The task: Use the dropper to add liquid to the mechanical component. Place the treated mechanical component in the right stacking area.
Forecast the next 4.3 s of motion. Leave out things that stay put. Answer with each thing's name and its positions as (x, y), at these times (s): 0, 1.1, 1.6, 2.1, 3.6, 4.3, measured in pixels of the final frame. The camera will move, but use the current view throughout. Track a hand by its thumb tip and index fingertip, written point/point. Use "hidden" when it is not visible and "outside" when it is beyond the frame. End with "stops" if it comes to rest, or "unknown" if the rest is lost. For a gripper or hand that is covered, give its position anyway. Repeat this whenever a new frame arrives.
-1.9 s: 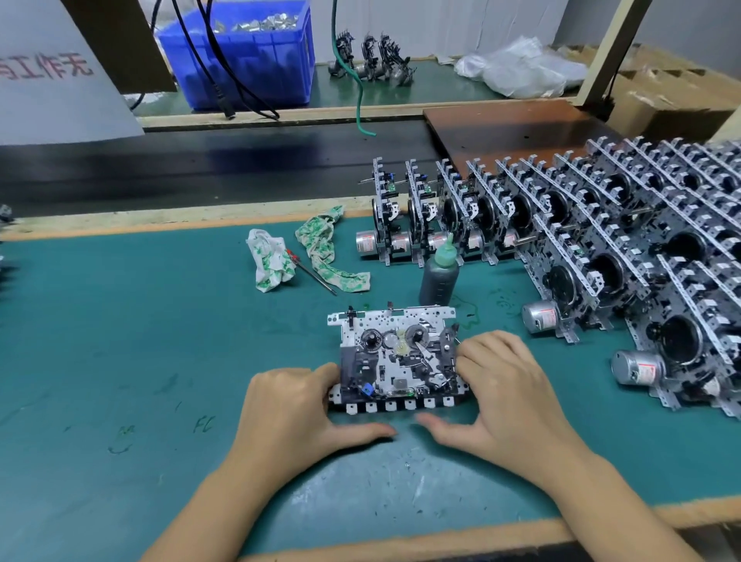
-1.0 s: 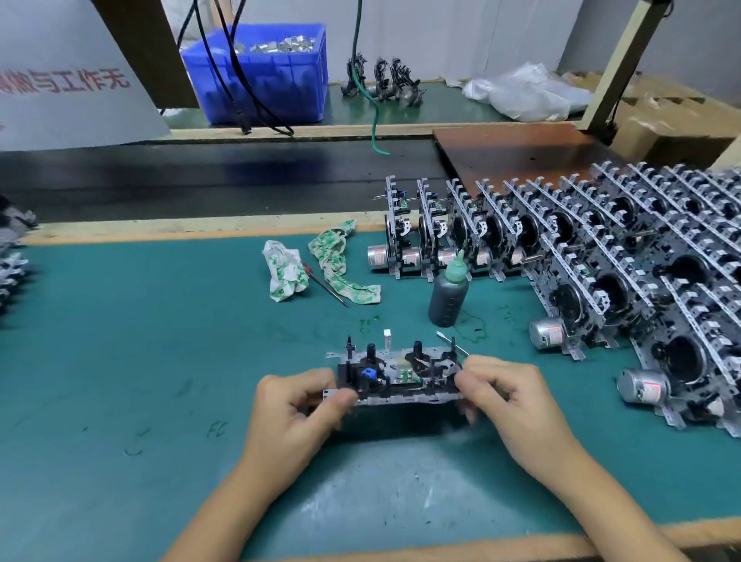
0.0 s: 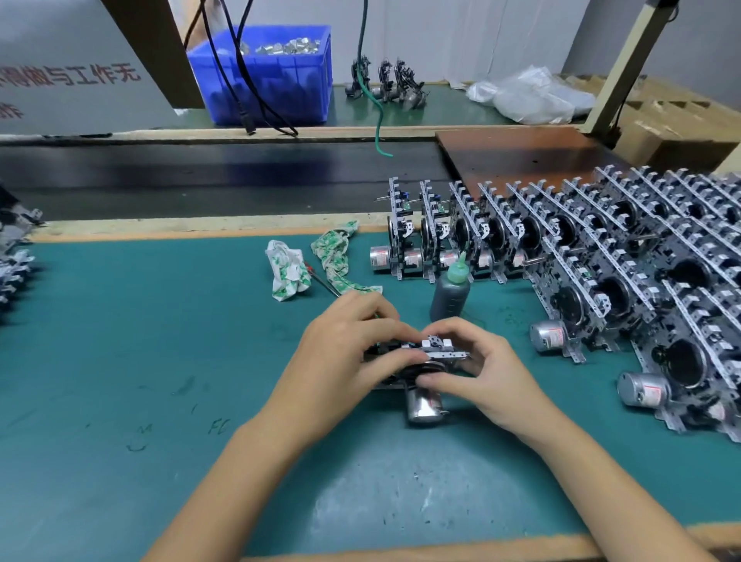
right hand: (413, 385)/(417, 345) (431, 378)/(434, 356) (440, 375)/(453, 370) (434, 374)/(450, 371) (423, 374)/(424, 348) (418, 378)/(417, 326)

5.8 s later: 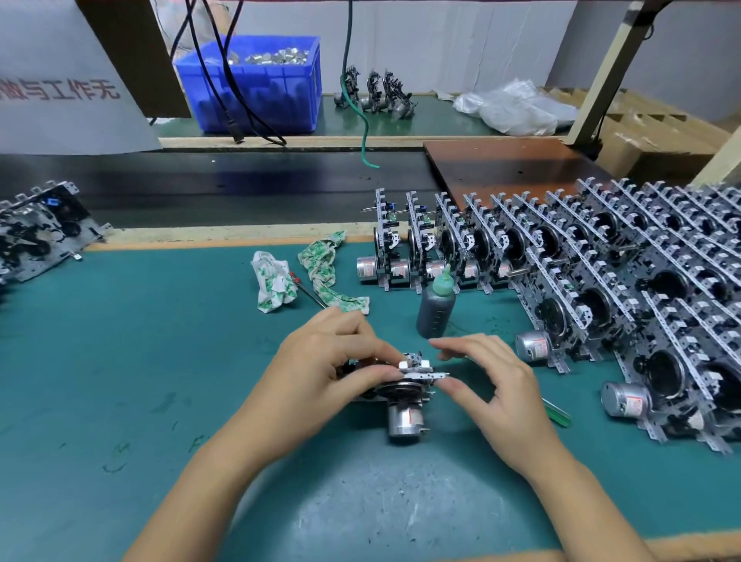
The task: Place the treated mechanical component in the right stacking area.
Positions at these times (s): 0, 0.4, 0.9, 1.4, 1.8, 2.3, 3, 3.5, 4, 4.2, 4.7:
metal cassette mechanism: (394, 386) (358, 364) (352, 357) (281, 268) (299, 261) (240, 244) (340, 247) (341, 240) (347, 233) stops
left hand: (400, 366)/(410, 362) (335, 357)/(339, 331) (397, 387)/(362, 371) (297, 315)/(288, 315) (304, 291)/(295, 283) (248, 281)/(238, 281) (337, 279)/(328, 281) (336, 271)/(328, 270) (329, 281)/(333, 250) (258, 289)/(273, 277) (31, 252)/(6, 212)
right hand: (435, 371)/(427, 342) (430, 367)/(419, 369) (391, 403)/(394, 390) (298, 316)/(301, 305) (307, 286)/(311, 290) (248, 279)/(261, 287) (338, 275)/(349, 287) (345, 271)/(360, 272) (323, 278)/(330, 287) (243, 288)/(258, 293) (64, 223)/(53, 202)

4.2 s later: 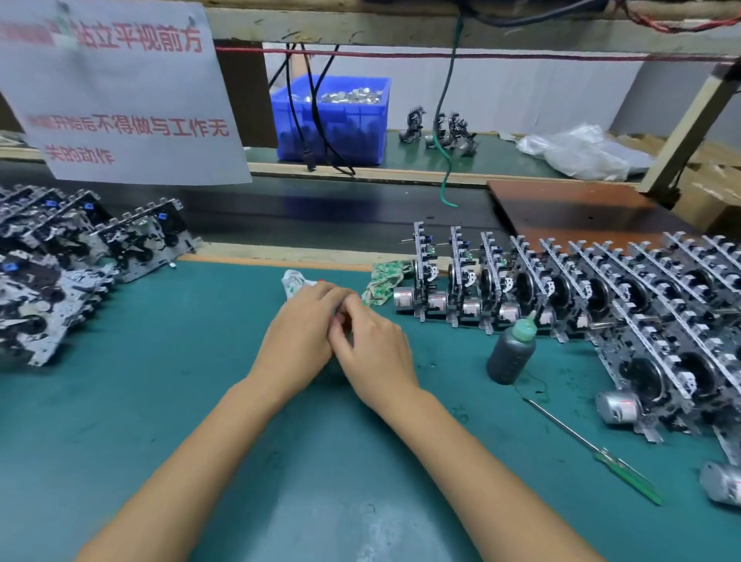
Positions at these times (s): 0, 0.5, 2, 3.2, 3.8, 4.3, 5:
metal cassette mechanism: (145, 240) (151, 233) (444, 449) (460, 448) (460, 452) (462, 454) (488, 404)
left hand: (337, 314)/(351, 304) (144, 259)/(130, 224) (461, 530)/(455, 425) (456, 534)/(448, 375) (452, 535)/(448, 374) (454, 532)/(452, 378) (455, 408)/(467, 385)
right hand: (328, 313)/(339, 319) (175, 237)/(168, 218) (478, 456)/(477, 466) (528, 423)/(519, 427) (525, 414)/(521, 423) (481, 543)/(464, 377) (506, 469)/(443, 415)

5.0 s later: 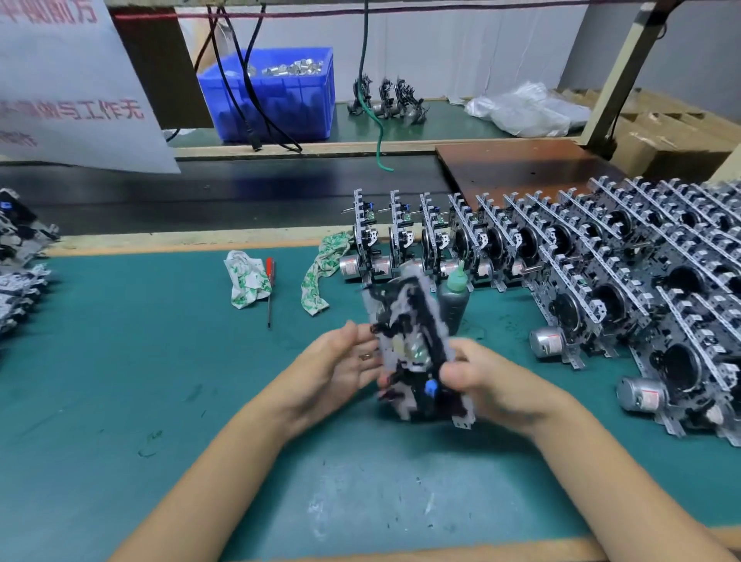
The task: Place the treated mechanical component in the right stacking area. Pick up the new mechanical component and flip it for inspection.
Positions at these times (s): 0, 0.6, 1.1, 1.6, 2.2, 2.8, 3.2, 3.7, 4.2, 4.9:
metal cassette mechanism: (417, 350) (383, 347) (379, 357) (377, 356) (376, 359) (380, 360) (383, 361) (375, 350) (369, 354) (373, 360)
green-handled screwdriver: hidden hidden (498, 357) (465, 382) (465, 394) (476, 395) (479, 395) (475, 388) (484, 373) (480, 357)
left hand: (371, 352)/(404, 337) (387, 345)/(421, 335) (370, 315)/(420, 331) (359, 311)/(409, 330) (342, 309)/(407, 334) (352, 313)/(408, 334) (352, 314)/(409, 335) (309, 301)/(394, 322) (336, 305)/(402, 326) (348, 316)/(406, 332)
right hand: (420, 400)/(378, 366) (440, 332)/(436, 351) (451, 323)/(463, 337) (411, 353)/(430, 382) (401, 363)/(434, 408) (402, 360)/(456, 398) (403, 360)/(462, 395) (422, 347)/(451, 388) (435, 330)/(444, 380) (432, 317)/(454, 298)

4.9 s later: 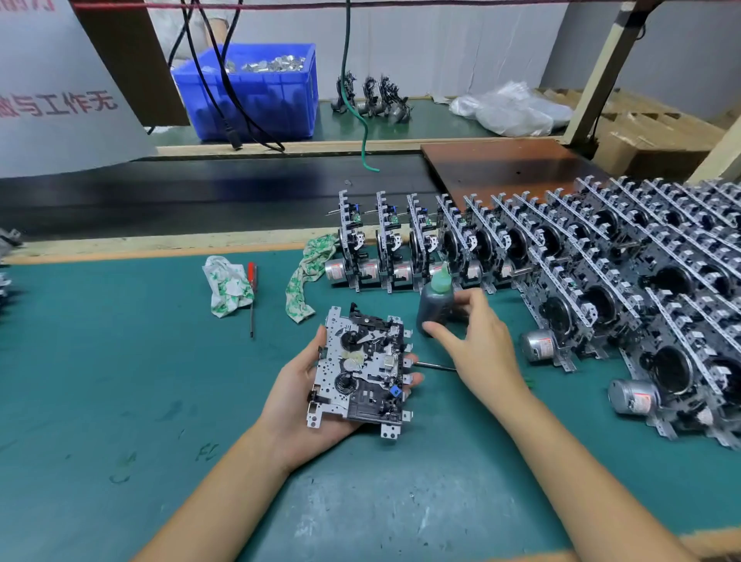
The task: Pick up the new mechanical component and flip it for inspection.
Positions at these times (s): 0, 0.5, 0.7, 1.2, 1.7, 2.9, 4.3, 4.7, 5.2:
metal cassette mechanism: (361, 370) (361, 368) (359, 365) (356, 365) (359, 369) (361, 373) (348, 356) (348, 356) (335, 347)
dropper bottle with green cap: (437, 301) (413, 318) (415, 319) (474, 275) (465, 316) (468, 288) (439, 308) stops
left hand: (335, 324)/(395, 340) (334, 325)/(393, 339) (331, 325)/(389, 338) (331, 323)/(390, 336) (348, 325)/(400, 336) (352, 333)/(408, 352) (319, 319)/(374, 327) (318, 317)/(372, 325) (304, 313)/(363, 318)
right hand: (421, 322)/(444, 302) (408, 321)/(407, 289) (414, 322)/(414, 296) (479, 283)/(468, 266) (472, 285)/(464, 309) (464, 286)/(473, 281) (395, 343)/(384, 333) (408, 332)/(389, 330) (410, 324)/(397, 316)

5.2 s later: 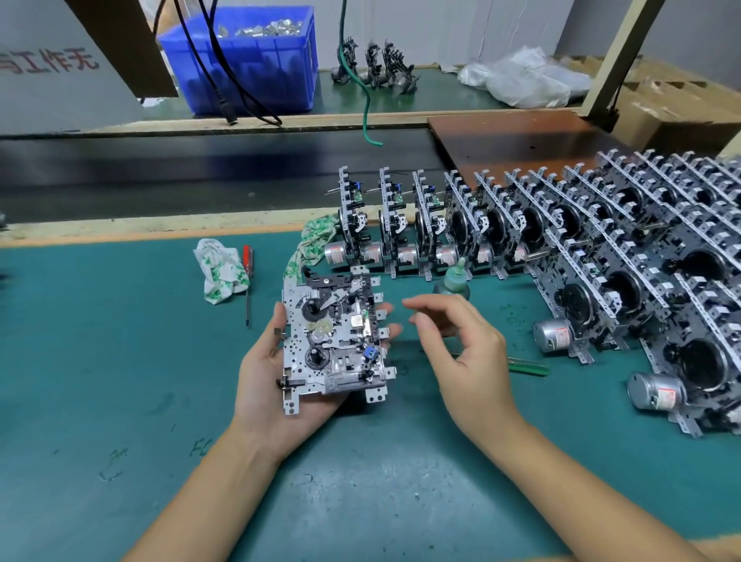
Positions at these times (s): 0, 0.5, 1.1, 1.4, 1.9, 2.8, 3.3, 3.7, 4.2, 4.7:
metal cassette mechanism: (335, 337) (205, 385) (215, 407) (219, 406) (335, 424) (363, 396) stops
red-handled screwdriver: (248, 283) (248, 283) (257, 283) (274, 253) (487, 365) (479, 416) (477, 415) (476, 415) (450, 421) (445, 416)
left hand: (301, 302)/(365, 307) (157, 364)/(264, 333) (177, 365)/(241, 361) (161, 380)/(269, 356) (333, 357)/(375, 378) (383, 421)/(367, 357) (384, 422)/(370, 359) (380, 421)/(369, 366) (383, 423)/(370, 376) (382, 425)/(369, 381)
right hand: (415, 314)/(402, 306) (272, 281)/(264, 280) (241, 258)/(253, 265) (264, 236)/(284, 232) (529, 308)/(486, 354) (524, 367)/(474, 407) (521, 367)/(475, 409) (507, 358)/(463, 400) (433, 410)/(464, 401) (434, 407)/(489, 402)

